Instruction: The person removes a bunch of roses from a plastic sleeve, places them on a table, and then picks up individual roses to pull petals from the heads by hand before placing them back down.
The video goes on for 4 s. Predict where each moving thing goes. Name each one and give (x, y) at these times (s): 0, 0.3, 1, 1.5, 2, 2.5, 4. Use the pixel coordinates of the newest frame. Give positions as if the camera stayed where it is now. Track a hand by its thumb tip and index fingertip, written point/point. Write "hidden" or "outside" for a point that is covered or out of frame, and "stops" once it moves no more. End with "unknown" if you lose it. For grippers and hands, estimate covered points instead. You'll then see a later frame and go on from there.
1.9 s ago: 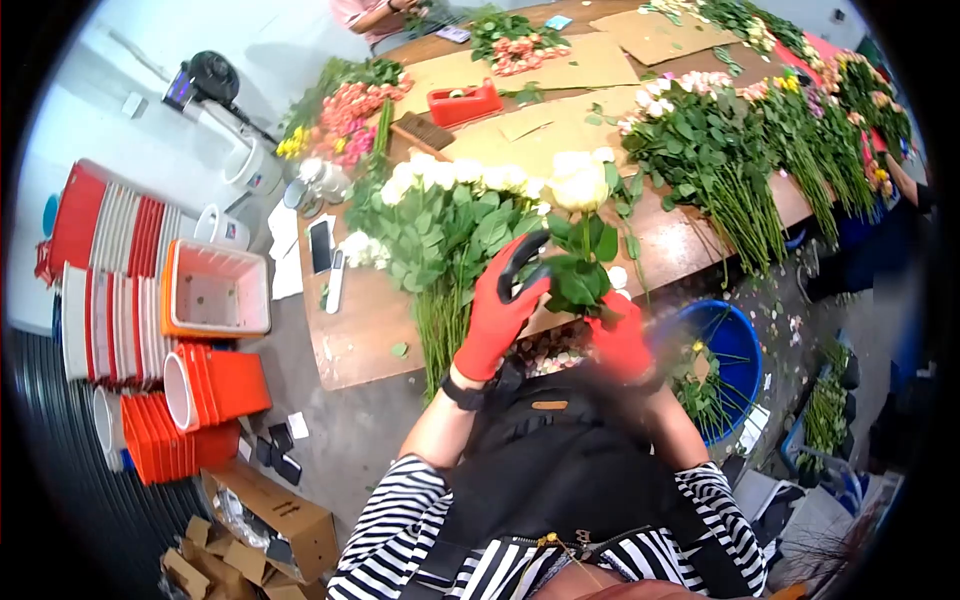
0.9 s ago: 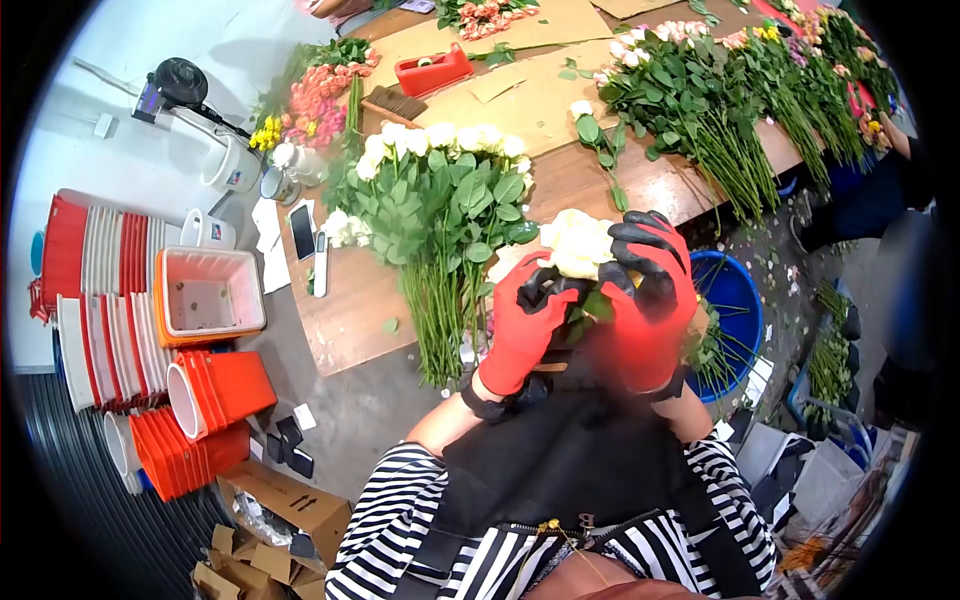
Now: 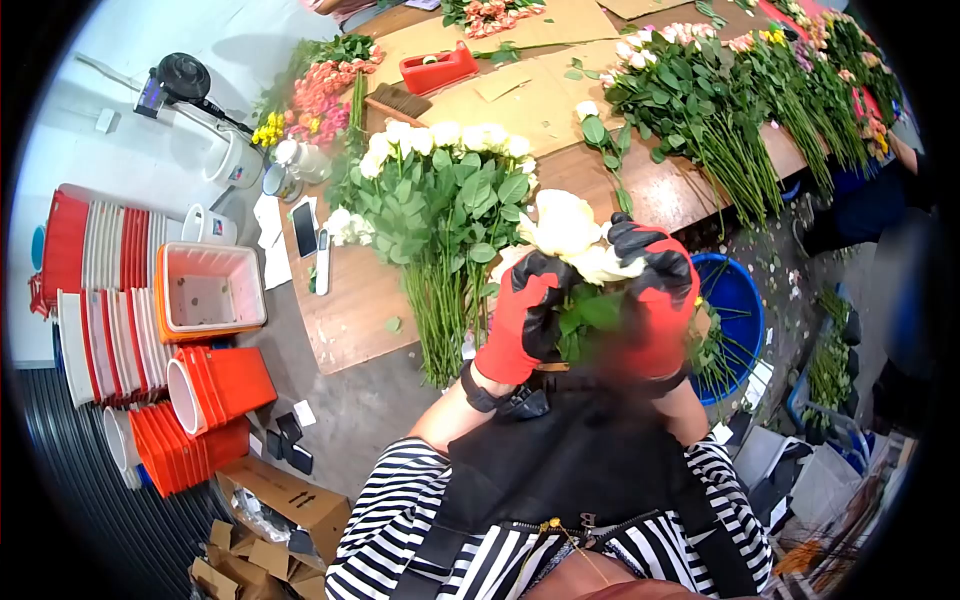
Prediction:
left hand: (559, 274)/(571, 260) (570, 277)/(547, 249) (584, 284)/(561, 246) (560, 272)/(539, 254) (542, 272)/(540, 230) (568, 299)/(550, 245) (551, 298)/(552, 249)
right hand: (625, 287)/(629, 254) (641, 285)/(645, 238) (605, 300)/(617, 271) (596, 288)/(616, 254) (611, 338)/(623, 300) (603, 254)/(608, 214) (658, 246)/(672, 199)

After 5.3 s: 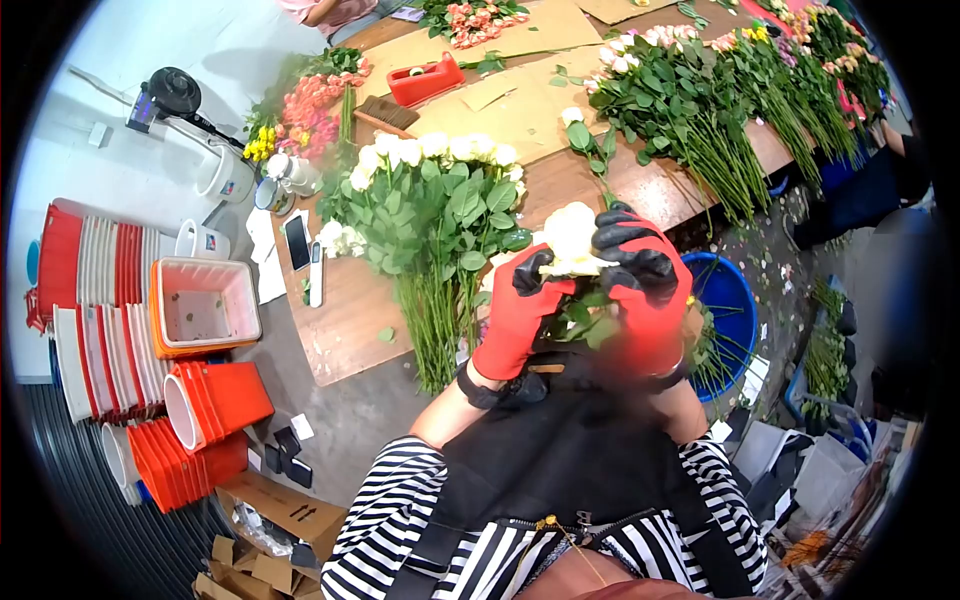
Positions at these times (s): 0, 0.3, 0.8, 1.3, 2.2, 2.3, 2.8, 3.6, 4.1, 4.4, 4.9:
white rose with leafy stem: (573, 261) (576, 262) (567, 255) (452, 217) (570, 164) stops
white rose with leafy stem: hidden hidden hidden hidden hidden hidden hidden (484, 181) (462, 149) (522, 116) (546, 236)
left hand: (559, 285)/(556, 252) (555, 287)/(553, 251) (544, 278)/(543, 248) (399, 207)/(416, 174) (525, 298)/(515, 274) (474, 284)/(457, 266) (445, 286)/(425, 268) (461, 289)/(448, 272) (499, 248)/(471, 224) (444, 193)/(452, 183) (520, 271)/(519, 237)
right hand: (605, 285)/(615, 251) (648, 274)/(639, 241) (631, 252)/(632, 219) (581, 316)/(587, 279) (556, 270)/(569, 235) (544, 300)/(551, 262) (527, 317)/(524, 296) (479, 217)/(474, 205) (490, 175)/(471, 163) (553, 184)/(538, 156) (578, 315)/(574, 290)

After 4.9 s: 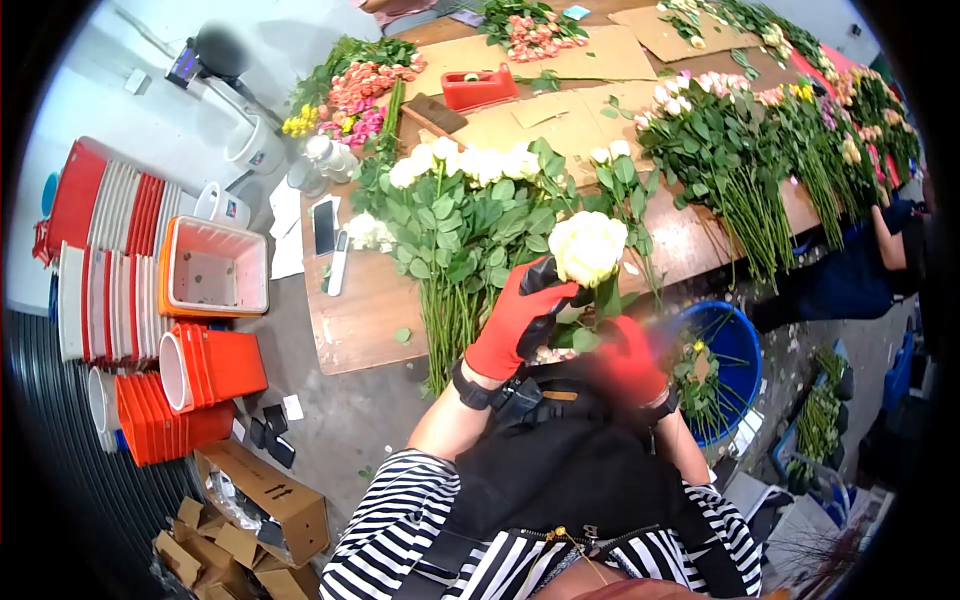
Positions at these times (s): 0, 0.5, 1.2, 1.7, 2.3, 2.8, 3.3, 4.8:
white rose with leafy stem: (588, 270) (597, 284) (610, 288) (615, 300) (605, 291) (618, 298) (604, 290) (608, 299)
left hand: (564, 304)/(568, 270) (580, 312)/(568, 274) (589, 317)/(592, 293) (601, 316)/(585, 285) (606, 315)/(592, 277) (599, 310)/(581, 282) (601, 309)/(597, 276) (607, 317)/(575, 276)
right hand: (601, 350)/(602, 325) (648, 324)/(661, 286) (661, 322)/(670, 298) (642, 325)/(667, 284) (656, 333)/(671, 310) (639, 325)/(665, 296) (609, 340)/(628, 334) (620, 337)/(654, 310)

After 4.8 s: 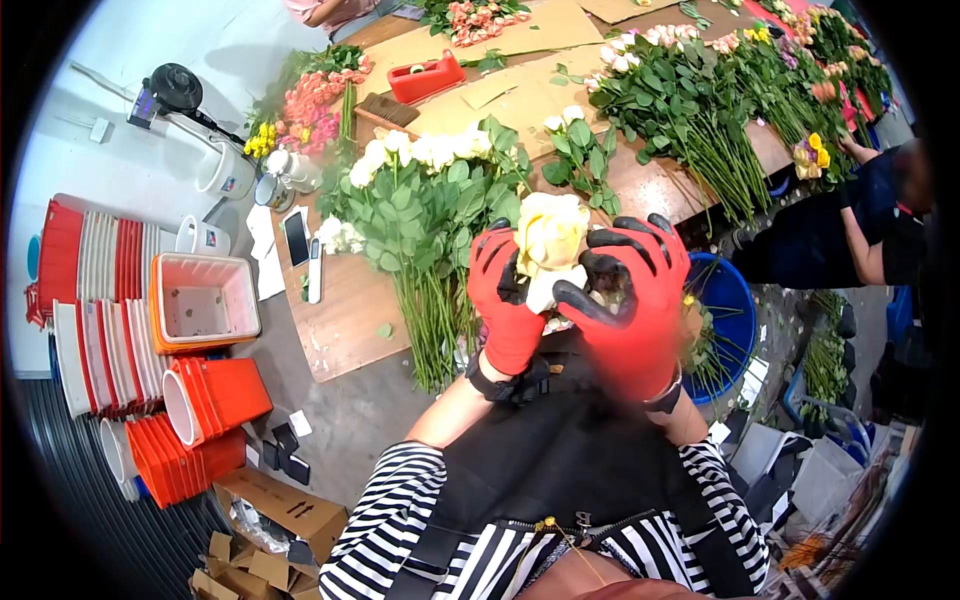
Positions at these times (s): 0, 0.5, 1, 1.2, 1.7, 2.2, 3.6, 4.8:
white rose with leafy stem: (552, 252) (552, 253) (538, 242) (552, 244) (549, 246) (561, 245) (544, 251) (599, 161)
white rose with leafy stem: (511, 159) (511, 159) (511, 159) (511, 159) (511, 159) (511, 159) (511, 159) (519, 189)
left hand: (559, 273)/(517, 235) (552, 279)/(518, 242) (532, 267)/(513, 232) (540, 273)/(522, 241) (535, 271)/(529, 245) (554, 274)/(537, 240) (516, 265)/(534, 233) (541, 231)/(557, 225)
right hand: (570, 289)/(598, 254) (573, 282)/(591, 244) (628, 255)/(642, 208) (598, 246)/(606, 198) (633, 218)/(622, 204) (592, 256)/(610, 226) (646, 245)/(636, 210) (623, 232)/(631, 217)

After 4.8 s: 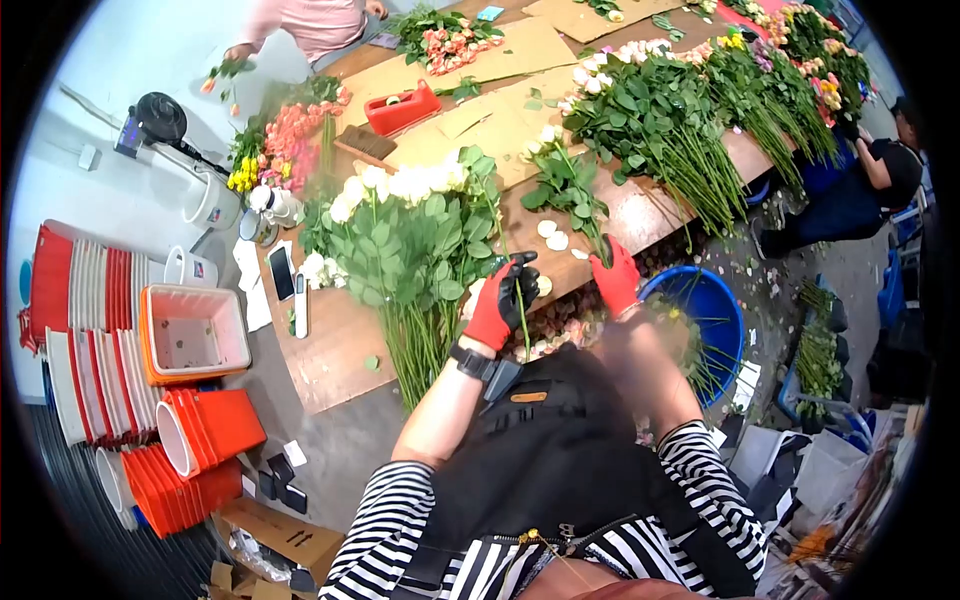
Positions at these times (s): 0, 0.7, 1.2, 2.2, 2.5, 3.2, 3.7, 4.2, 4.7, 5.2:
white rose with leafy stem: (494, 222) (496, 179) (488, 267) (522, 284) (532, 283) (533, 290) (523, 288) (531, 291) (510, 274) (544, 281)
left hand: (515, 264)/(532, 256) (446, 244)/(443, 215) (465, 299)/(461, 270) (512, 313)/(507, 275) (526, 310)/(507, 277) (537, 310)/(501, 285) (516, 311)/(514, 271) (534, 299)/(504, 287) (523, 307)/(513, 278) (541, 315)/(517, 279)
right hand: (600, 256)/(607, 241) (574, 290)/(569, 262) (570, 343)/(566, 314) (595, 300)/(617, 252) (557, 307)/(574, 267) (552, 312)/(573, 263) (577, 302)/(586, 273) (551, 317)/(571, 274) (592, 279)/(600, 253) (545, 300)/(571, 259)

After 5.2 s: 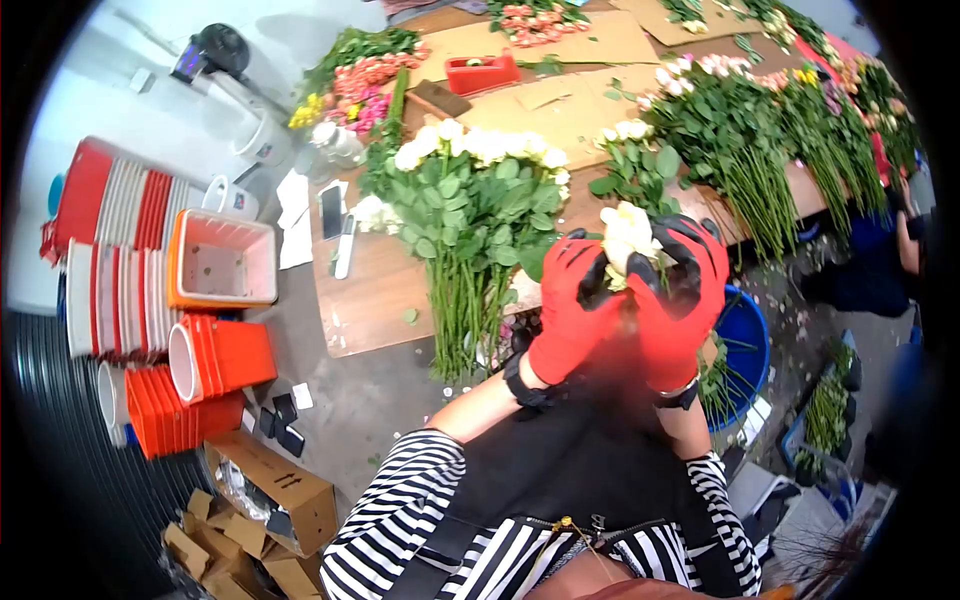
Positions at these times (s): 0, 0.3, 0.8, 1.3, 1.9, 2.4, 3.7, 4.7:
white rose with leafy stem: (627, 255) (621, 252) (595, 240) (623, 269) (630, 263) (605, 249) (608, 258) (619, 256)
left hand: (613, 290)/(600, 249) (610, 280)/(592, 244) (588, 268)/(588, 240) (601, 295)/(594, 250) (613, 296)/(603, 252) (613, 273)/(599, 242) stops
right hand: (630, 272)/(665, 236) (649, 268)/(672, 242) (714, 264)/(686, 249) (678, 258)/(670, 231) (670, 282)/(695, 254) (697, 266)/(718, 231) (657, 286)/(675, 262) (636, 280)/(656, 254)

